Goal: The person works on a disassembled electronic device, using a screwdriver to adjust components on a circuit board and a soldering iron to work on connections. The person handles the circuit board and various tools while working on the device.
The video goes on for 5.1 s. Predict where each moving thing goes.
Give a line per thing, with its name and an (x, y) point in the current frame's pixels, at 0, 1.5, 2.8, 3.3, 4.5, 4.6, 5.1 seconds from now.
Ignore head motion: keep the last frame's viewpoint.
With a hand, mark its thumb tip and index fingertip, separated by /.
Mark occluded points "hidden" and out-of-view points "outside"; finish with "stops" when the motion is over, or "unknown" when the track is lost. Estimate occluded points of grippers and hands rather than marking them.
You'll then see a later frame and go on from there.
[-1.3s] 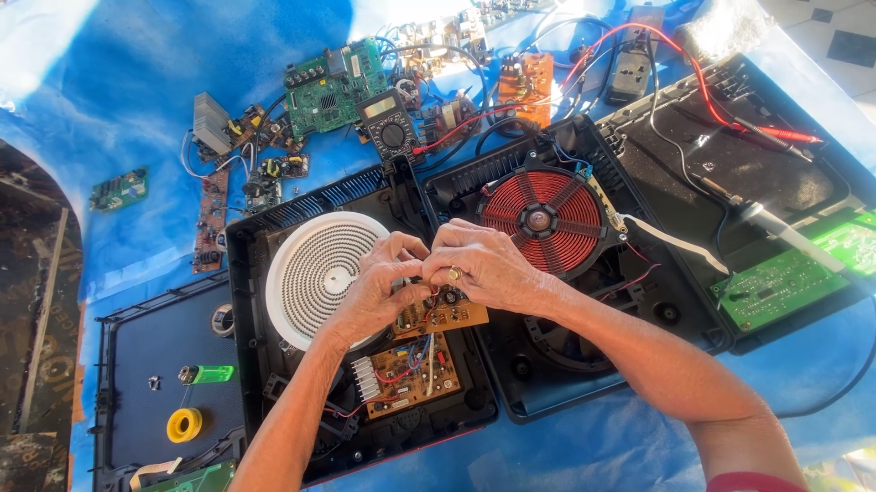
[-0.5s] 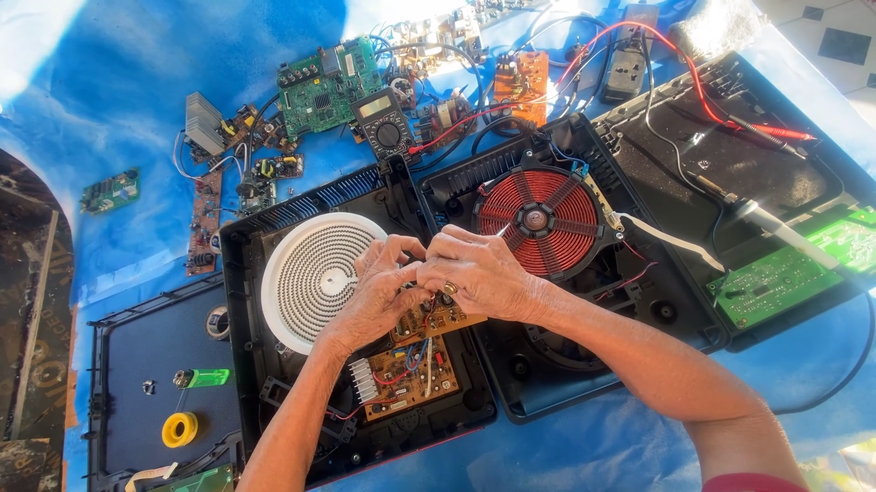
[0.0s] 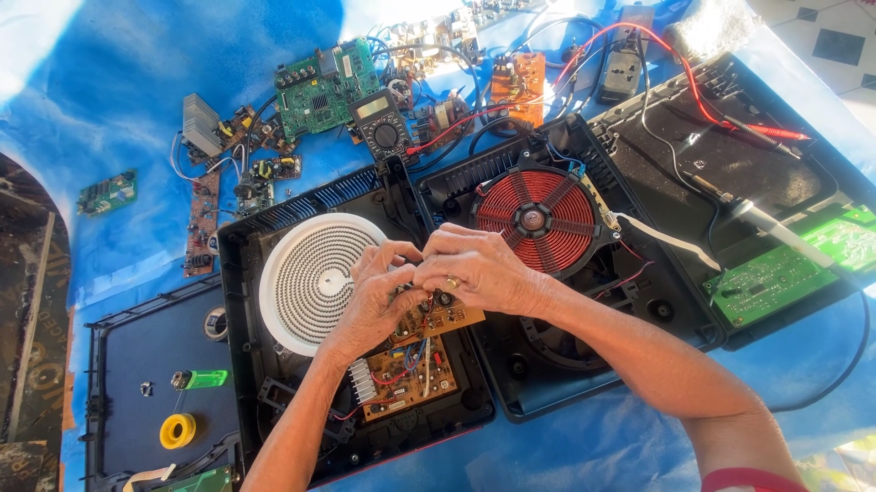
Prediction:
brown circuit board with black capacitors: (437, 313) (442, 306) (444, 306) (477, 288) (566, 327) (568, 323) (572, 320)
clear screwdriver with brass cap: (452, 282) (457, 283) (461, 270) (509, 247) (587, 273) (593, 268) (615, 263)
left hand: (434, 294)/(427, 287) (432, 317)/(416, 302) (380, 308)/(398, 305) (403, 317)/(409, 295) (444, 328)/(446, 312) (452, 335)/(455, 313) (549, 373)/(523, 295)
right hand: (423, 278)/(422, 286) (430, 271)/(425, 279) (434, 271)/(429, 283) (466, 254)/(459, 265) (568, 284)/(562, 290) (574, 274)/(567, 280) (594, 264)/(589, 241)

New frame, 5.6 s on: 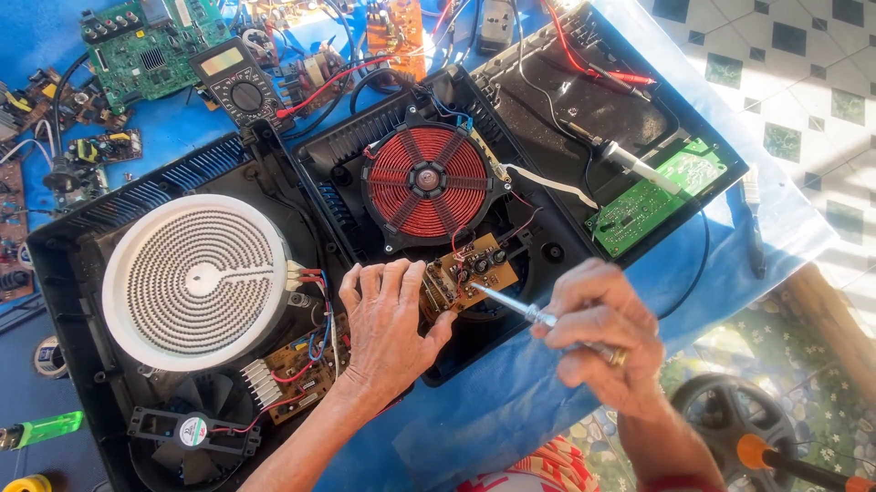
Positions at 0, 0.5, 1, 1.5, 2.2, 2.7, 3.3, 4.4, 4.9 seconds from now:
clear screwdriver with brass cap: (539, 317) (510, 313) (515, 305) (536, 299) (519, 290) (539, 283) (498, 280) (519, 283) (521, 321)
left hand: (449, 314)/(423, 263) (450, 316)/(427, 265) (455, 314)/(434, 260) (462, 313)/(435, 255) (463, 312)/(438, 256) (459, 313)/(466, 252) (458, 314)/(453, 252) (454, 315)/(464, 285) (461, 314)/(461, 295)
right hand: (551, 364)/(545, 340) (517, 339)/(506, 324) (516, 311)/(511, 316) (546, 314)/(537, 306) (516, 309)/(520, 298) (529, 303)/(539, 290) (488, 313)/(494, 293) (508, 313)/(518, 298) (516, 354)/(524, 342)

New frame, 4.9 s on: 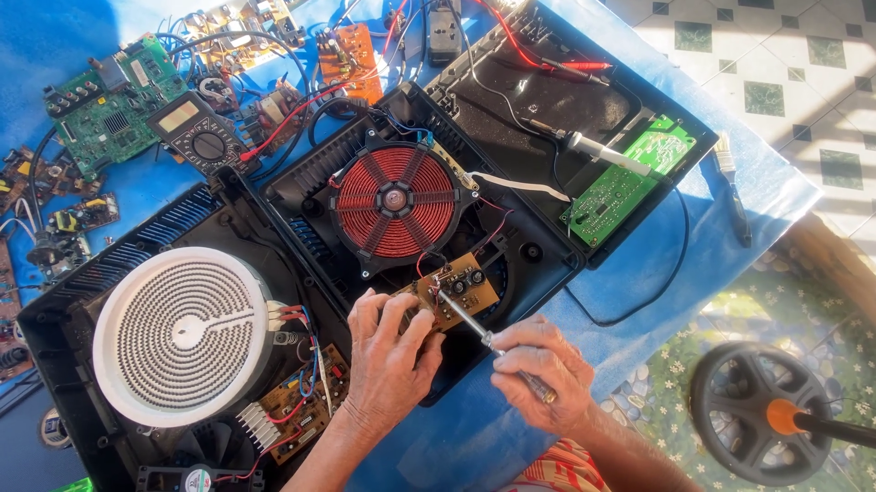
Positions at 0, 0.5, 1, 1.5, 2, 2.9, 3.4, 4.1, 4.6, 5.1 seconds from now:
clear screwdriver with brass cap: (491, 342) (485, 349) (487, 345) (484, 339) (492, 342) (488, 342) (492, 331) (499, 323) (491, 328) (527, 316)
left hand: (436, 338)/(432, 320) (420, 333)/(419, 305) (431, 330)/(426, 307) (427, 330)/(430, 277) (429, 331)/(423, 284) (437, 329)/(421, 283) (433, 331)/(424, 279) (435, 334)/(423, 278) (429, 333)/(420, 275) (434, 336)/(398, 275)
right hand: (490, 378)/(496, 363) (478, 372)/(486, 363) (484, 370)/(492, 360) (480, 363)/(487, 352) (493, 367)/(497, 355) (483, 369)/(489, 354) (492, 344)/(495, 336) (502, 331)/(502, 320) (491, 340)/(495, 335) (556, 330)/(556, 312)

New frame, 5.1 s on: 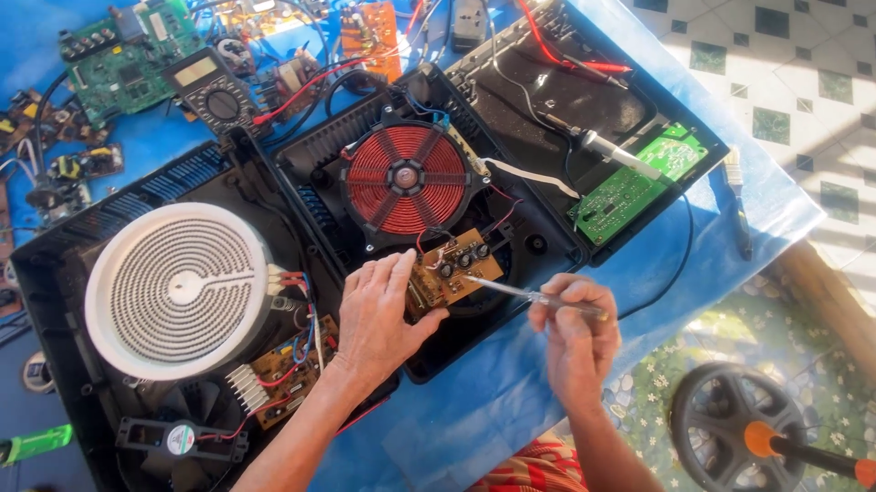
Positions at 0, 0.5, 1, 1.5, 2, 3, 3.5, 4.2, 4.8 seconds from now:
brown circuit board with black capacitors: (453, 271) (439, 279) (349, 274) (355, 275) (363, 281) stops
clear screwdriver with brass cap: (537, 297) (529, 275) (473, 222) (459, 225) (453, 234) (556, 265) (617, 236) (550, 267) (532, 266)
left hand: (441, 313)/(412, 250) (424, 321)/(393, 263) (341, 319)/(297, 257) (355, 320)/(310, 253) (358, 330)/(318, 257) (313, 297)/(316, 302) (279, 300)/(278, 350) (311, 292)/(303, 284) (312, 296)/(313, 287)
right hand: (563, 312)/(565, 294) (529, 309)/(545, 299) (456, 249)/(461, 241) (443, 248)/(446, 239) (438, 256)/(442, 246) (557, 283)/(568, 272) (595, 237)/(595, 211) (563, 287)/(571, 275) (542, 310)/(555, 280)

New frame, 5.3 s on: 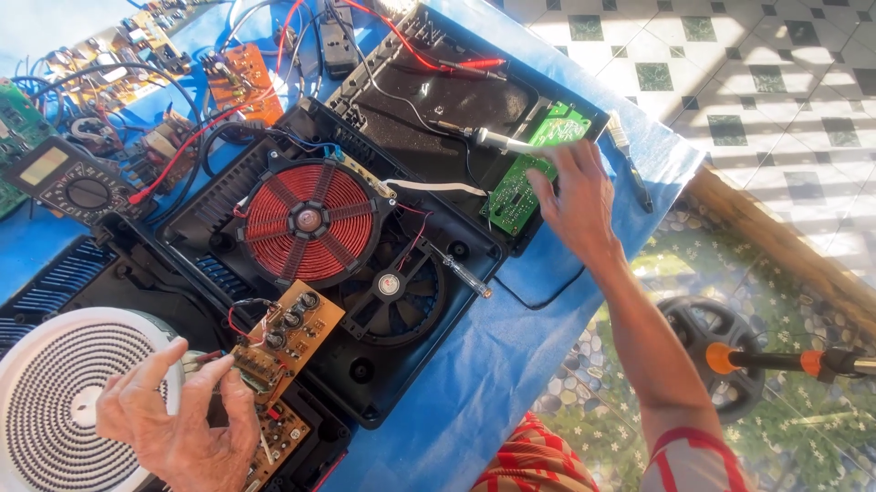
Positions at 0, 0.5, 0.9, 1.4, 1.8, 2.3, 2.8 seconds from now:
soldering iron with white handle: (497, 139) (505, 124) (414, 293) (395, 351) (362, 374) (370, 377) (340, 363)
small brush with dark handle: (631, 163) (631, 163) (631, 163) (631, 163) (626, 158) (595, 228) (558, 251)
left hand: (228, 377)/(229, 367) (225, 379)/(225, 370) (314, 389)/(304, 353) (365, 367)/(371, 333) (346, 379)/(343, 355) (354, 379)/(355, 355) (330, 368)/(315, 341)
right hand: (533, 169)/(537, 153) (522, 129)/(531, 125) (449, 279)/(445, 275) (429, 354)/(432, 323) (632, 177)/(641, 172) (613, 244)/(610, 229) (654, 332)/(636, 271)

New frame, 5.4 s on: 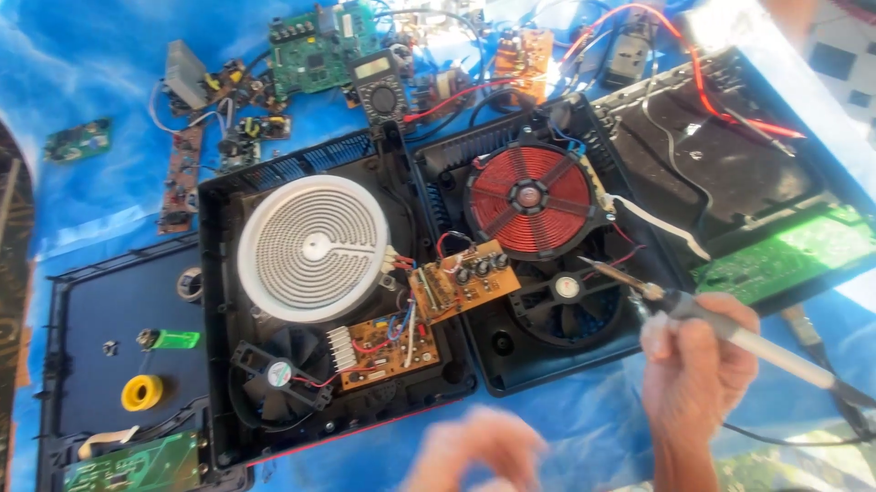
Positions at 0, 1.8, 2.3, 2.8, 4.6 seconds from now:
soldering iron with white handle: (705, 317) (626, 281) (626, 281) (641, 283) (612, 282)
right hand: (683, 324)/(703, 303) (614, 281)/(611, 260) (614, 285)/(612, 263) (635, 282)/(613, 257) (595, 290)/(605, 264)

